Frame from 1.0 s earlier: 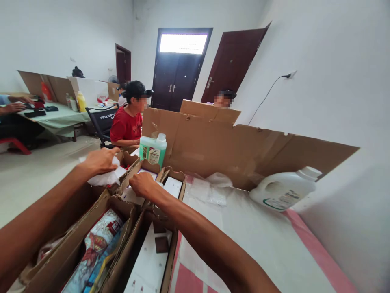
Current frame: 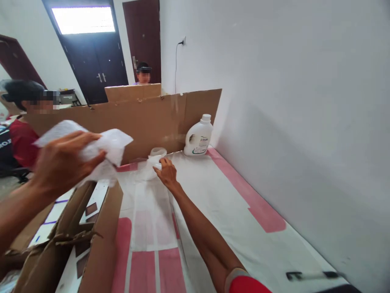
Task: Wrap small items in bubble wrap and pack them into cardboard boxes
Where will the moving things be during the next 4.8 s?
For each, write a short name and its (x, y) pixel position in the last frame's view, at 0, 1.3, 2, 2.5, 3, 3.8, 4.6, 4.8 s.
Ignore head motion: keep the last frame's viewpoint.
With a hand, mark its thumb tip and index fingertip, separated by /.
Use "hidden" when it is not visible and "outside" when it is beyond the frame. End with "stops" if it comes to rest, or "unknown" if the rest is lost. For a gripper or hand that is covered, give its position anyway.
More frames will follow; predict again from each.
cardboard box with white carton: (76, 265) (76, 265) outside outside (167, 226) (170, 232) stops
clear bubble wrap sheet: (150, 169) (191, 197) (148, 239) (148, 239) (150, 273) outside outside outside
bunch of white wrapping sheets: (94, 151) (147, 160) stops
left hand: (119, 148)/(114, 137) (173, 218)/(172, 210) outside outside (150, 252)/(142, 233) outside outside outside
right hand: (154, 168)/(159, 161) (208, 198)/(206, 203) (119, 251)/(105, 236) outside/(136, 270) (203, 251)/(199, 227) outside outside outside

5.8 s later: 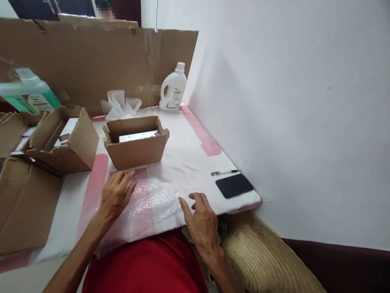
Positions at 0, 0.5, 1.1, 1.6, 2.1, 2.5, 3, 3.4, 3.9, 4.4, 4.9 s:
clear bubble wrap sheet: (140, 205) (144, 206) (131, 208) (135, 206) (131, 207) (136, 217) (132, 204) (132, 200) (131, 198) (131, 198) (132, 195)
left hand: (137, 184)/(137, 174) (134, 207)/(128, 189) (101, 202)/(88, 189) (132, 204)/(130, 186) (92, 233)/(76, 210) (84, 248)/(96, 231) (85, 223)/(83, 220) (91, 207)/(88, 207) (110, 214)/(101, 197) (133, 217)/(123, 195) (106, 223)/(105, 207)
right hand: (177, 197)/(181, 197) (123, 198)/(126, 180) (149, 183)/(157, 167) (130, 203)/(133, 181) (168, 219)/(174, 189) (186, 222)/(173, 212) (179, 202)/(180, 211) (175, 191)/(178, 200) (158, 209)/(160, 193) (147, 214)/(155, 188) (159, 200)/(164, 178)

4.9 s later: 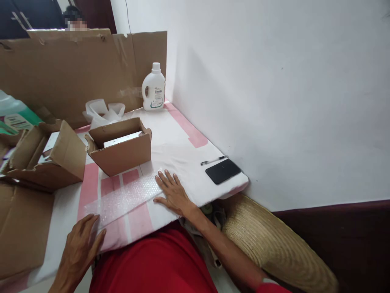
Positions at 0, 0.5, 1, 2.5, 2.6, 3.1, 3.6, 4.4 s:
clear bubble wrap sheet: (125, 199) (128, 193) (135, 196) (152, 184) (151, 184) (153, 183) (150, 194) (150, 196)
left hand: (103, 231)/(99, 215) (99, 229)/(102, 221) (99, 207)/(105, 192) (152, 213)/(158, 200) (149, 212)/(155, 199) (144, 204)/(153, 203) (145, 189)/(146, 181) (154, 208)/(154, 190)
right hand: (153, 199)/(155, 177) (123, 215)/(124, 208) (136, 213)/(140, 218) (154, 183)/(155, 166) (156, 180)/(158, 163) (152, 205)/(156, 194) (158, 196)/(157, 191) (147, 205)/(150, 183)

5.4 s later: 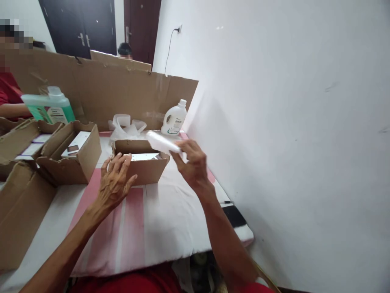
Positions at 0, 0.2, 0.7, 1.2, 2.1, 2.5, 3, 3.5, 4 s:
cardboard box with white carton: (140, 163) (140, 163) (140, 163) (138, 162) (122, 173) (167, 163) (197, 149) (197, 141) (201, 140)
clear bubble wrap sheet: (163, 142) (141, 144) (137, 150) (141, 150) (126, 161) (169, 152) (198, 140) (198, 133) (202, 132)
left hand: (134, 175)/(132, 156) (131, 181)/(134, 164) (131, 170)/(134, 161) (138, 158)/(134, 156) (100, 186)/(99, 175) (153, 170)/(147, 159) (184, 146)/(179, 138) (192, 147)/(184, 141) (193, 145)/(192, 143)
right hand: (172, 151)/(169, 150) (149, 151)/(144, 151) (140, 149)/(140, 152) (156, 146)/(153, 146) (149, 185)/(156, 169) (182, 180)/(187, 170) (200, 169)/(206, 162) unknown

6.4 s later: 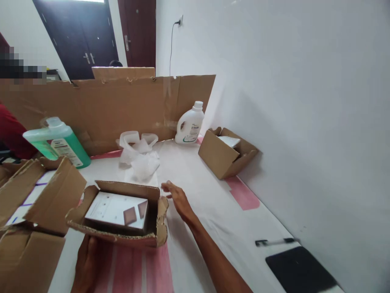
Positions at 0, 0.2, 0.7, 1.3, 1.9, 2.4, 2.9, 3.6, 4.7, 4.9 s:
cardboard box with white carton: (119, 215) (118, 215) (118, 216) (139, 201) (149, 221) stops
clear bubble wrap sheet: (144, 166) (143, 168) (153, 155) (231, 193) outside outside outside outside (156, 285) (152, 286)
left hand: (93, 236)/(95, 225) (98, 236)/(97, 226) (112, 235)/(103, 225) (125, 230)/(115, 221) outside outside/(166, 276) outside outside (140, 279)/(133, 247) (129, 279)/(117, 247)
right hand: (167, 182)/(157, 184) (148, 172)/(150, 162) (164, 153)/(164, 162) (254, 184)/(247, 197) outside outside outside (201, 271)/(209, 272) (154, 278)/(162, 239) (173, 261)/(184, 228)

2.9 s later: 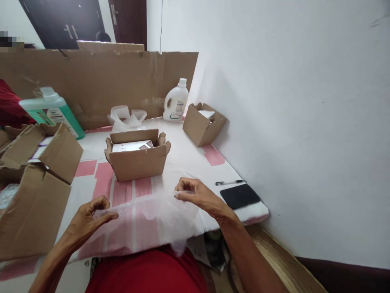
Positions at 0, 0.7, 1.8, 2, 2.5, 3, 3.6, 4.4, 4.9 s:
clear bubble wrap sheet: (149, 220) (137, 223) (146, 211) (143, 212) (140, 215) (139, 213) (142, 214) (140, 214) (141, 226)
left hand: (118, 212)/(105, 216) (104, 200)/(98, 207) (134, 204)/(128, 188) (126, 203)/(115, 189) (120, 203)/(109, 190) (119, 202)/(108, 186) (132, 214)/(125, 197) (114, 247)/(102, 214) (87, 253)/(102, 233)
right hand: (175, 195)/(182, 197) (172, 182)/(178, 185) (143, 202)/(150, 181) (157, 193)/(167, 175) unknown

